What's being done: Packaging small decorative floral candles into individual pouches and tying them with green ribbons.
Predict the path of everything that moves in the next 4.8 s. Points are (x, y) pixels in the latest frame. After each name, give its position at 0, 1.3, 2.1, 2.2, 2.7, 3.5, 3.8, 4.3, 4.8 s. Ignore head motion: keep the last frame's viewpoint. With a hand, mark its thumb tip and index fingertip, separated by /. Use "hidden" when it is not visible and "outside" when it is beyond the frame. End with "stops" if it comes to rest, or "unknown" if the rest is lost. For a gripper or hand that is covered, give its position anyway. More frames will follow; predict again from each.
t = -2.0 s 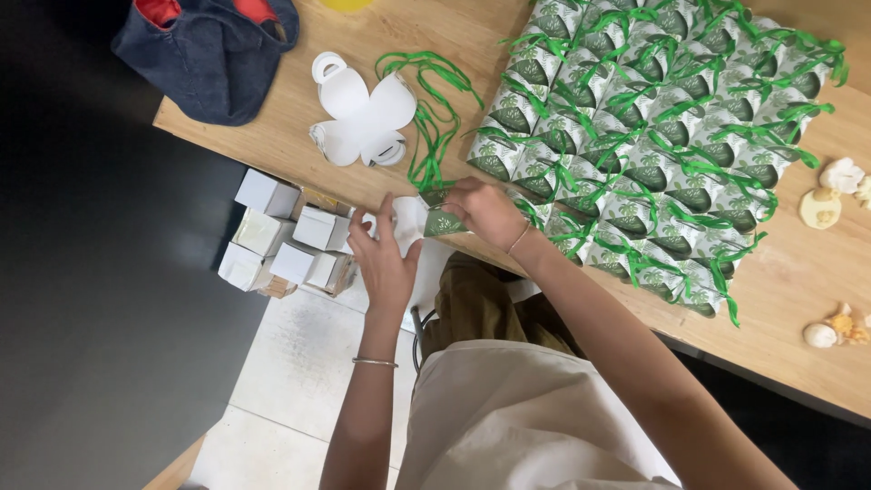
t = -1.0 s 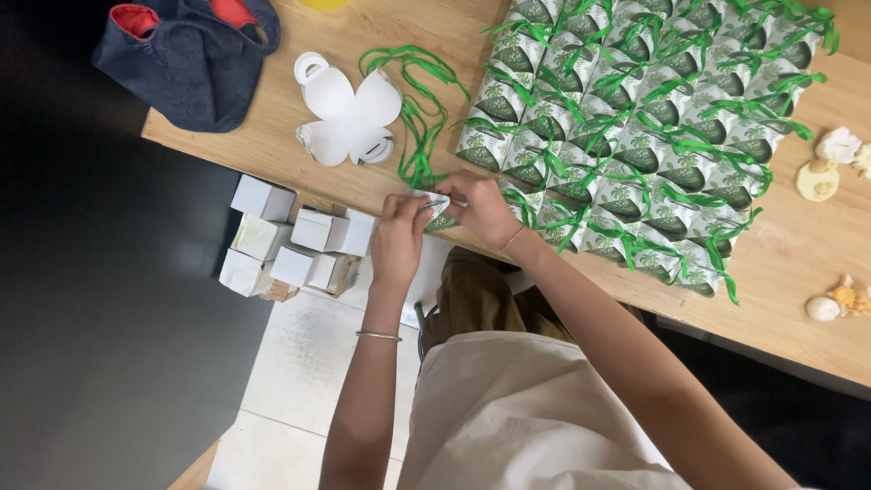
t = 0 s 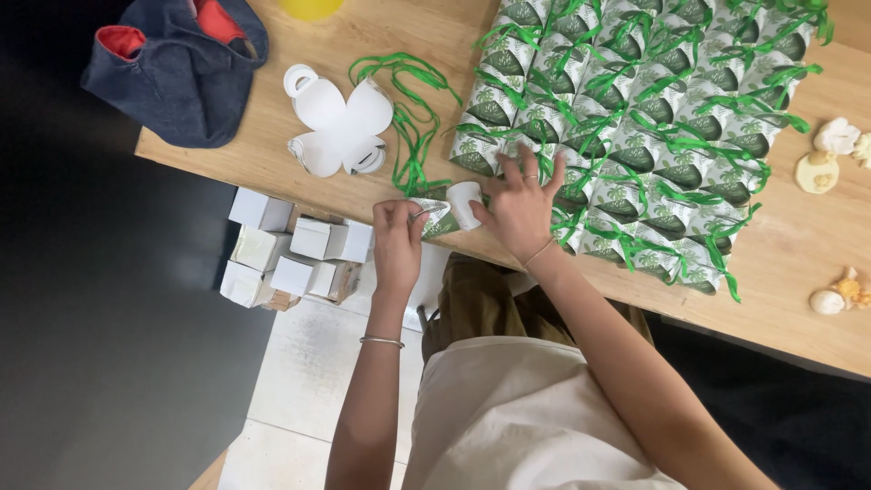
green and white patterned paper pouch: (438, 215) (416, 222) (432, 219) (441, 225) (463, 212) (481, 202) stops
green ribbon: hidden hidden hidden hidden (422, 202) (475, 282) (491, 282) (512, 273) (582, 272)
left hand: (425, 215)/(417, 210) (420, 232)/(408, 214) (402, 207)/(395, 195) (405, 191)/(398, 188) (423, 179)/(414, 185) (477, 293)/(477, 291) (482, 283)/(481, 280) (524, 281)/(516, 273) (584, 267)/(577, 262)
right hand: (471, 206)/(489, 191) (426, 222)/(420, 215) (454, 231)/(450, 223) (459, 239)/(457, 232) (477, 229)/(473, 220) (481, 289)/(475, 248) (518, 305)/(506, 292) (525, 285)/(521, 260) (581, 286)/(573, 282)

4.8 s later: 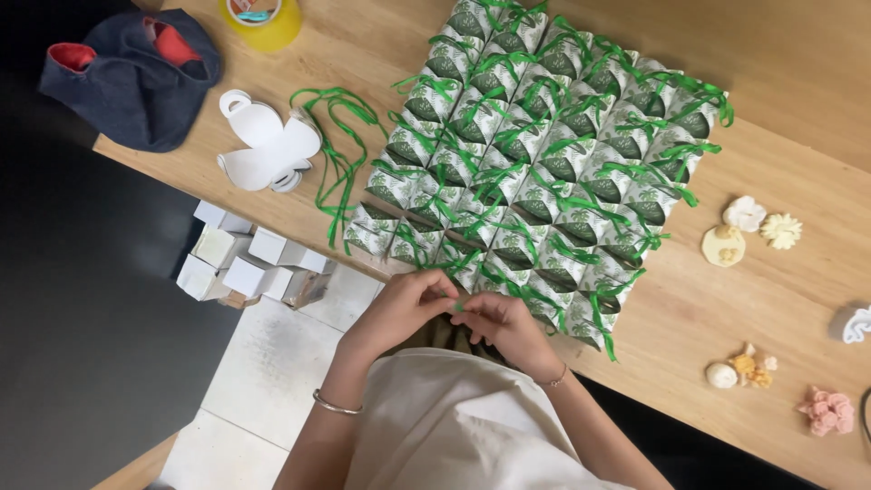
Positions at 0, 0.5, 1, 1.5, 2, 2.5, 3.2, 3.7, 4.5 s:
green and white patterned paper pouch: (370, 230) (370, 230) (372, 233) (350, 229) (330, 230) (302, 224) stops
green ribbon: (459, 306) (452, 291) (399, 262) (371, 245) (368, 240) (350, 229) (347, 224) (351, 213) (343, 196)
left hand: (451, 301)/(448, 296) (437, 294)/(435, 279) (379, 240)/(369, 231) (356, 241)/(361, 232) (356, 237)/(358, 231) (288, 175)/(295, 177) (326, 205)/(333, 186) (340, 205)/(342, 197) (345, 208)/(341, 204)
right hand: (463, 321)/(458, 316) (475, 308)/(472, 307) (414, 275)/(412, 273) (382, 249)/(383, 252) (380, 245)/(379, 244) (391, 272)/(394, 271) (388, 239)/(386, 253) (361, 231)/(360, 210) (349, 210)/(373, 187)

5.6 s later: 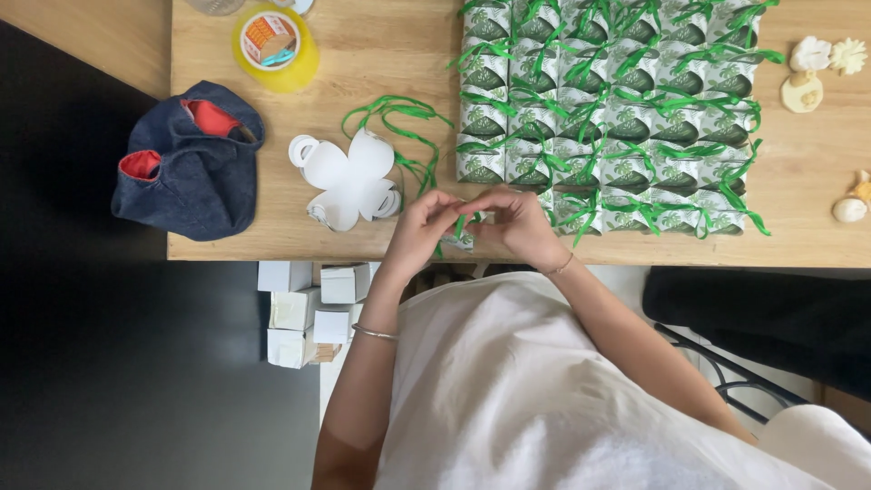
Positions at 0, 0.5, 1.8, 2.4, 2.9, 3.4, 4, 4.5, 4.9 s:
green and white patterned paper pouch: (459, 234) (459, 234) (459, 234) (475, 228) stops
green ribbon: (461, 220) (463, 208) (474, 216) (479, 219) (477, 219) (480, 214) (477, 207) stops
left hand: (458, 208)/(461, 206) (416, 203)/(417, 206) (399, 228)/(392, 229) (469, 218)/(480, 205) (466, 224)/(462, 223) (456, 213)/(464, 215) (465, 214)/(469, 204) (476, 216)/(465, 202) (478, 218)/(474, 199)
right hand: (473, 231)/(460, 212) (520, 208)/(521, 211) (557, 190)/(564, 200) (472, 233)/(484, 217) (492, 220)/(495, 216) (499, 210)/(495, 216) (496, 203)/(487, 203) (484, 205)/(479, 199) (483, 210)/(485, 201)

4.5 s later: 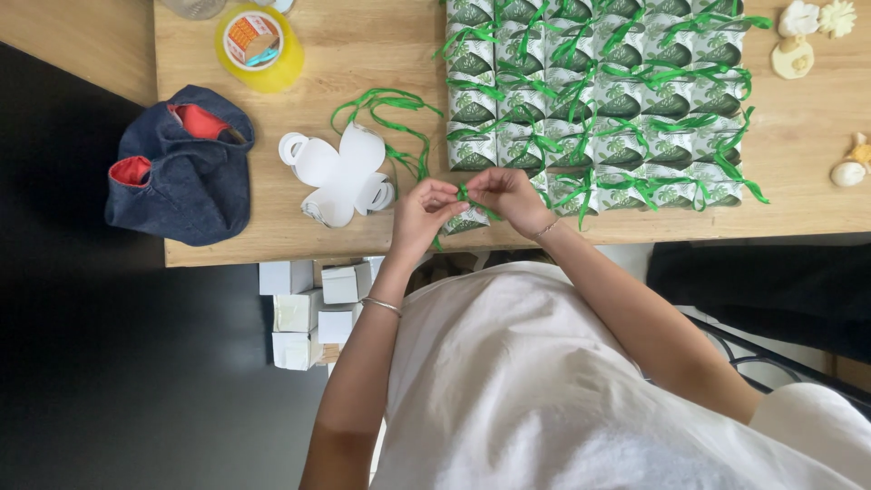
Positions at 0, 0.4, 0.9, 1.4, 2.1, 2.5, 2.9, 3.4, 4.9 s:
green and white patterned paper pouch: (464, 216) (464, 216) (464, 216) (464, 216) (464, 216) (465, 204) (463, 205) (466, 202) (479, 200)
right hand: (473, 195)/(469, 190) (472, 199)/(474, 190) (466, 194)/(466, 195) (464, 207)/(461, 179) (476, 195)/(478, 181) (474, 201)/(477, 195) (479, 197)/(479, 186) (478, 199)/(481, 194) (539, 198)/(543, 191)

